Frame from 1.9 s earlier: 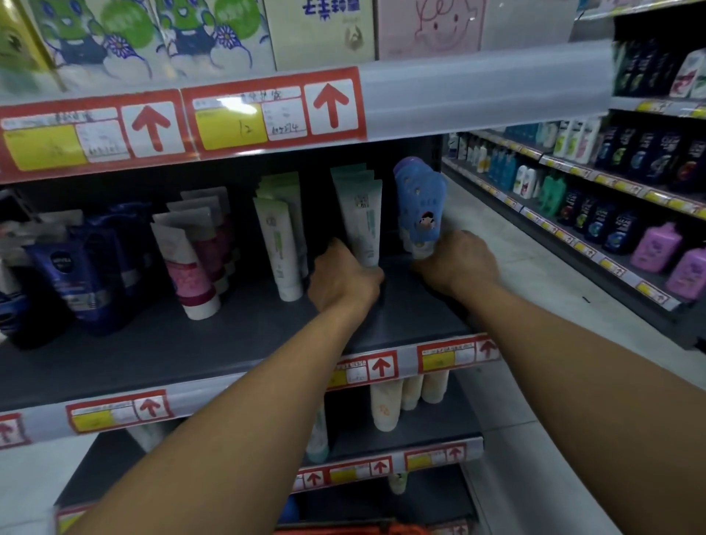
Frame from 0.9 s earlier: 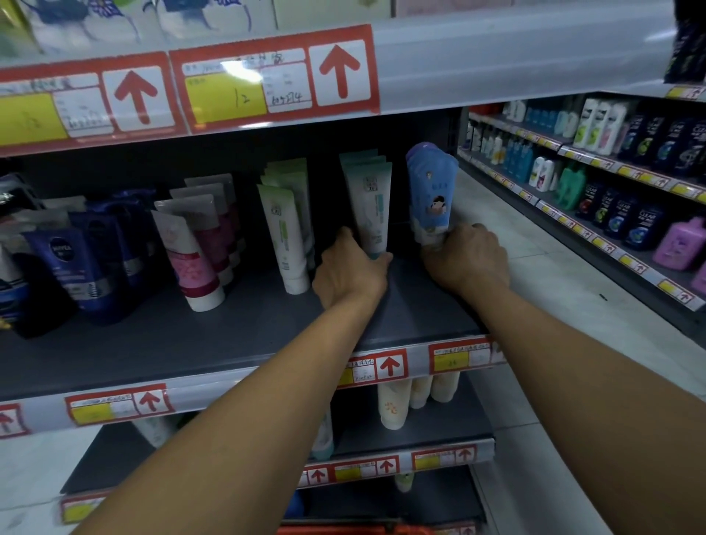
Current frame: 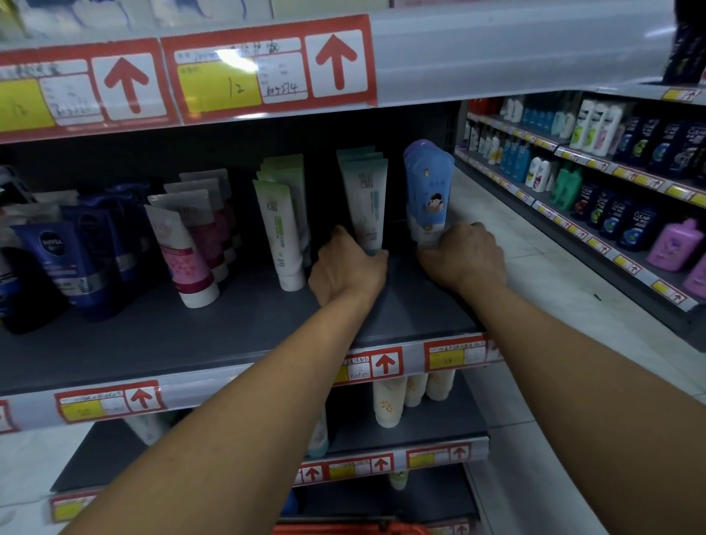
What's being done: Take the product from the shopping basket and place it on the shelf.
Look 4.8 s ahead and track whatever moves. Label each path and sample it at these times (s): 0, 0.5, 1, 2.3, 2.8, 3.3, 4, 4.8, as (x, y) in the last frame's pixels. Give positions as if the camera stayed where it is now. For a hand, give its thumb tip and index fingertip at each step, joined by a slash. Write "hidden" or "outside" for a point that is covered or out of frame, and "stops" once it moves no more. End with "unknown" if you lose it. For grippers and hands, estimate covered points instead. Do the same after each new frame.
left hand: (387, 249)/(347, 239) (381, 266)/(358, 252) (364, 312)/(364, 298) outside outside outside outside outside
right hand: (419, 245)/(451, 236) (440, 249)/(464, 245) (440, 299)/(456, 310) outside outside outside outside outside

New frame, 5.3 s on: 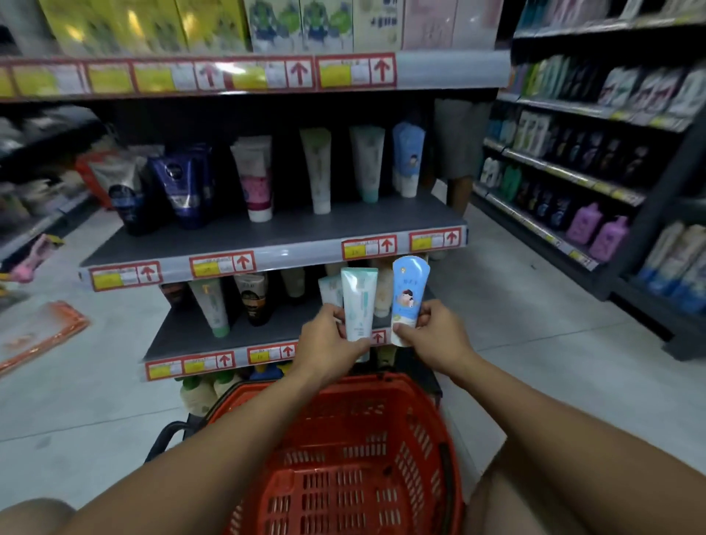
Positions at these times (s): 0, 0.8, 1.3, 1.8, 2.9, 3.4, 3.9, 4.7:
white tube with teal cap: (359, 308) (391, 176) (382, 178) (378, 177) (373, 175) stops
blue cartoon tube: (407, 298) (432, 182) (427, 182) (420, 178) (413, 172) (413, 170) (413, 177) (413, 177)
left hand: (370, 342)/(348, 323) (401, 203)/(377, 186) (397, 206)/(369, 191) (386, 207)/(366, 198) (380, 205)/(361, 196) (381, 204)/(358, 195) (356, 207)/(357, 205) (181, 218)/(189, 214)
right hand: (395, 326)/(410, 317) (421, 207)/(438, 196) (416, 207)/(431, 193) (411, 205)/(423, 207) (408, 198)/(421, 199) (413, 195)/(428, 196) (406, 196)/(414, 202) (239, 215)/(247, 219)

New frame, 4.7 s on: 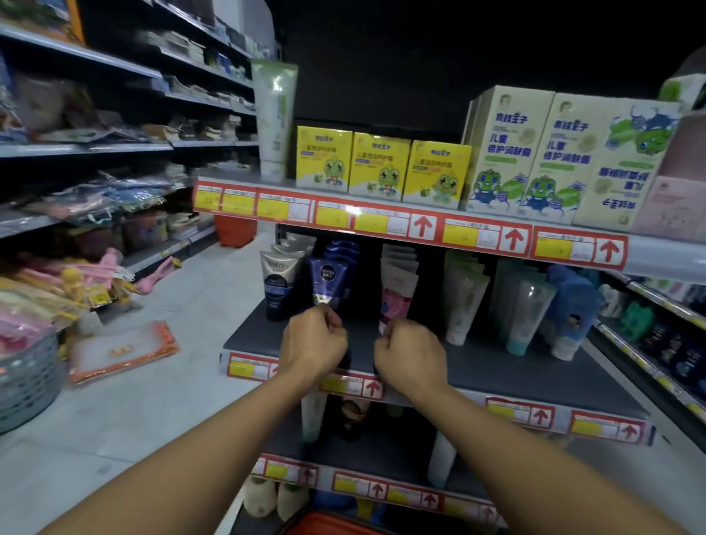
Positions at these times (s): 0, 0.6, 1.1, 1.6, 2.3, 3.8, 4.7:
left hand: (333, 329)/(340, 325) (294, 307)/(258, 296) (291, 306)/(267, 300) (294, 305)/(268, 299) (294, 305)/(266, 297) (407, 328)/(386, 314) (412, 330)/(384, 315)
right hand: (387, 338)/(392, 341) (310, 319)/(346, 310) (317, 317)/(341, 317) (319, 317)/(344, 318) (322, 318)/(344, 318) (469, 343)/(475, 349) (456, 336)/(474, 339)

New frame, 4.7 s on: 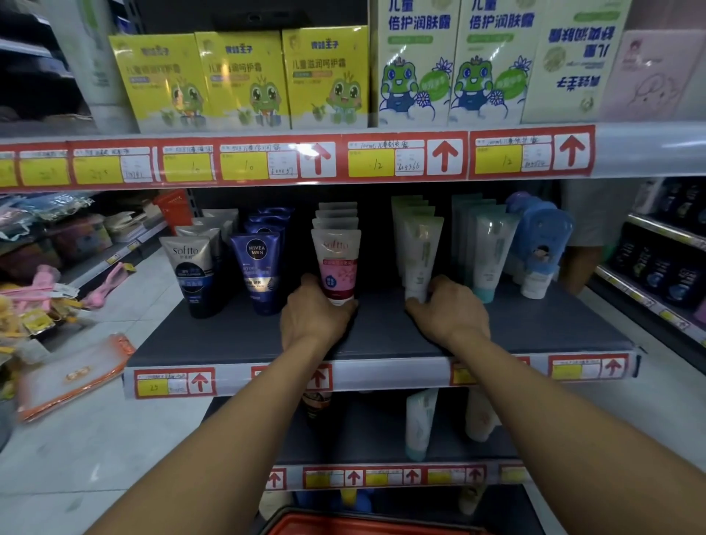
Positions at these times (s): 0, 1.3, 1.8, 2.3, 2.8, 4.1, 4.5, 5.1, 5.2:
left hand: (358, 299)/(325, 287) (352, 294)/(324, 290) (351, 294)/(324, 289) (350, 294)/(343, 291) (471, 309)/(473, 301) (500, 291)/(465, 280) stops
right hand: (411, 296)/(432, 294) (411, 293)/(435, 295) (412, 293)/(434, 296) (431, 290)/(442, 303) (523, 293)/(536, 308) (534, 287)/(557, 289) stops

